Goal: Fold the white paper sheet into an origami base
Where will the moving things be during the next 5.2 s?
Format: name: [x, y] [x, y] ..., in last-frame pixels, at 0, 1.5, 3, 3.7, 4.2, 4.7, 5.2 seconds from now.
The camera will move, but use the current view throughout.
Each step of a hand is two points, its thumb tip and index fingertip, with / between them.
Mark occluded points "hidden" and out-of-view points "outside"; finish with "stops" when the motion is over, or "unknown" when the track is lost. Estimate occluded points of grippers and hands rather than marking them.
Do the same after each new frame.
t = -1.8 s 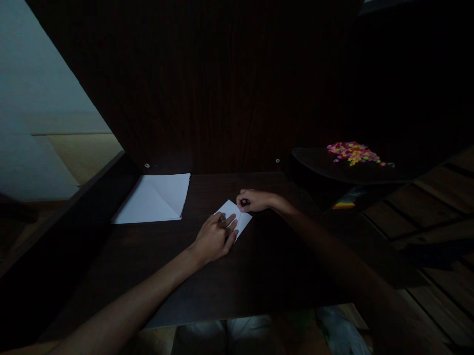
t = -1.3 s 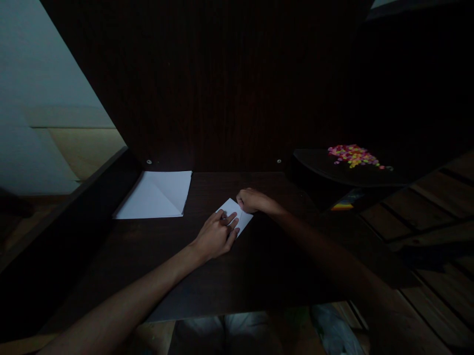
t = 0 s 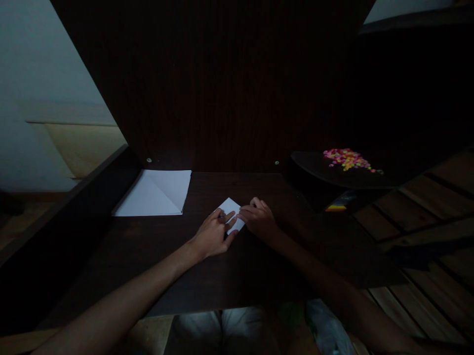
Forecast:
small folded white paper: [233, 216] [232, 218] [233, 225] stops
left hand: [237, 232]/[240, 218] [229, 250]/[237, 219] [224, 222]/[229, 214] [224, 228]/[232, 220] stops
right hand: [238, 214]/[239, 219] [245, 243]/[233, 235] [244, 215]/[239, 219] [233, 236]/[229, 218] [234, 235]/[230, 218] [235, 233]/[230, 220] [235, 232]/[230, 219]

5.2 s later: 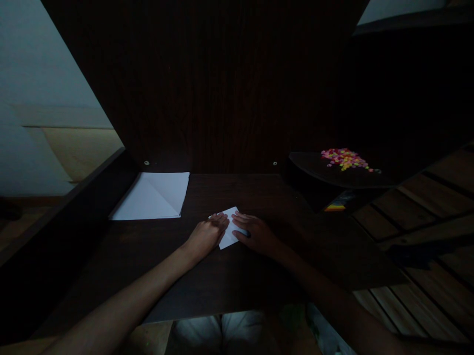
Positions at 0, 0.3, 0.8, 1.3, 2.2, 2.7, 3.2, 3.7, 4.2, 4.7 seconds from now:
left hand: [224, 229]/[229, 223] [224, 229]/[230, 223] [220, 235]/[233, 223] [223, 234]/[228, 220] [213, 212]/[214, 207] [212, 215]/[216, 210] [208, 215]/[217, 216] [209, 216]/[218, 218] [206, 215]/[215, 217] [210, 219]/[214, 220]
right hand: [234, 233]/[229, 221] [231, 233]/[226, 220] [232, 235]/[225, 222] [231, 235]/[225, 221] [231, 234]/[225, 221] [230, 235]/[225, 221] [230, 234]/[224, 221] [231, 234]/[221, 222] stops

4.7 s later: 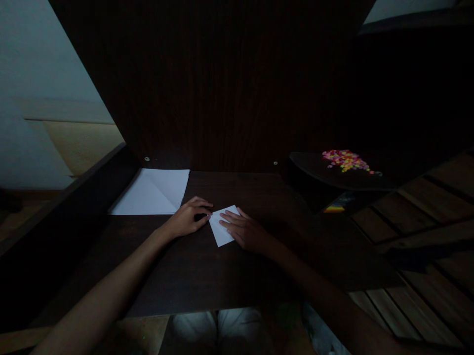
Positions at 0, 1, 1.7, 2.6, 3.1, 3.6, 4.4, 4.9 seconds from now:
left hand: [209, 217]/[213, 217] [214, 226]/[219, 215] [217, 231]/[217, 216] [223, 230]/[230, 215] [224, 232]/[231, 219] [225, 235]/[234, 222] [224, 236]/[234, 222] [221, 233]/[230, 220]
right hand: [230, 232]/[218, 223] [228, 232]/[218, 224] [229, 232]/[219, 221] [240, 226]/[236, 224] [239, 224]/[236, 225] [243, 225]/[234, 224] [241, 228]/[230, 222] [240, 232]/[237, 234]

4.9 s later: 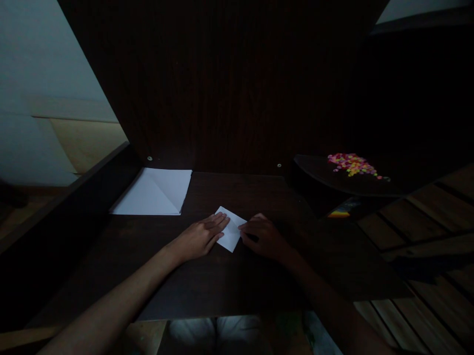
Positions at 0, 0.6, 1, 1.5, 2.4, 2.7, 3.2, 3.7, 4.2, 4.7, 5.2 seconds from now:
left hand: [223, 236]/[232, 223] [222, 236]/[227, 216] [221, 235]/[228, 217] [223, 234]/[225, 212] [221, 236]/[227, 215] [221, 236]/[228, 214] [221, 237]/[225, 216] [222, 237]/[227, 216] [221, 260]/[228, 231] [223, 261]/[226, 234] [219, 239]/[230, 227]
right hand: [242, 235]/[238, 237] [235, 233]/[227, 222] [235, 233]/[226, 221] [235, 232]/[227, 222] [236, 234]/[227, 224] [236, 234]/[227, 224] [235, 235]/[227, 226] [233, 235]/[225, 215] [235, 254]/[226, 230] [234, 261]/[227, 233] [230, 245]/[225, 234]

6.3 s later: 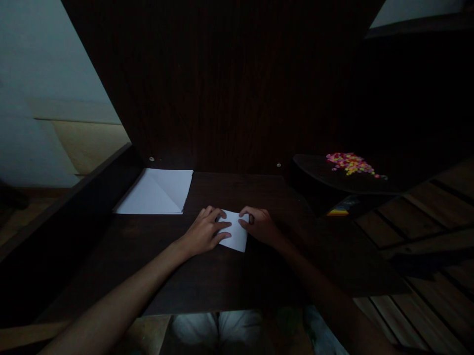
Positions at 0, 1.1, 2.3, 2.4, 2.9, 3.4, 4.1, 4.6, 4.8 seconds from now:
small folded white paper: [231, 230] [228, 224] [232, 226] [232, 226] [233, 225] [232, 223] [236, 218] [236, 213] [236, 213]
left hand: [230, 236]/[232, 227] [225, 236]/[229, 231] [230, 246]/[244, 240] [230, 246]/[245, 240] [236, 252]/[245, 240] [224, 250]/[245, 229] [221, 233]/[225, 235] [221, 224]/[223, 224] [220, 222]/[223, 222]
right hand: [241, 221]/[240, 219] [237, 221]/[240, 224] [241, 217]/[242, 219] [241, 218]/[244, 220] [241, 219]/[246, 220] [242, 219]/[247, 220] [250, 229]/[253, 230] [248, 216]/[251, 218] [248, 214]/[251, 217]

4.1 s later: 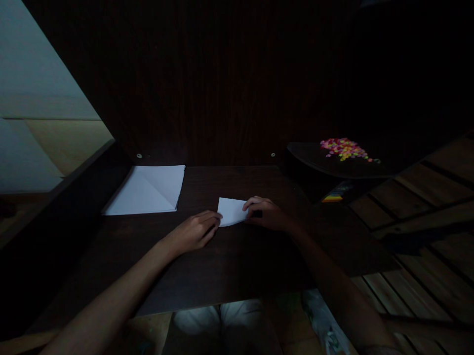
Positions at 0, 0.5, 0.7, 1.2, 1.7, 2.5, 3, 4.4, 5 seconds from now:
left hand: [216, 228]/[221, 229] [216, 219]/[218, 218] [215, 216]/[217, 216] [212, 219]/[217, 221] [220, 220]/[215, 225] [221, 216]/[216, 221] [219, 216]/[215, 221] [226, 213]/[217, 217] [224, 212]/[218, 217]
right hand: [246, 221]/[249, 222] [243, 208]/[246, 210] [243, 206]/[247, 209] [243, 215]/[244, 216] [239, 217]/[243, 220] [239, 210]/[246, 215] [240, 208]/[243, 210] stops

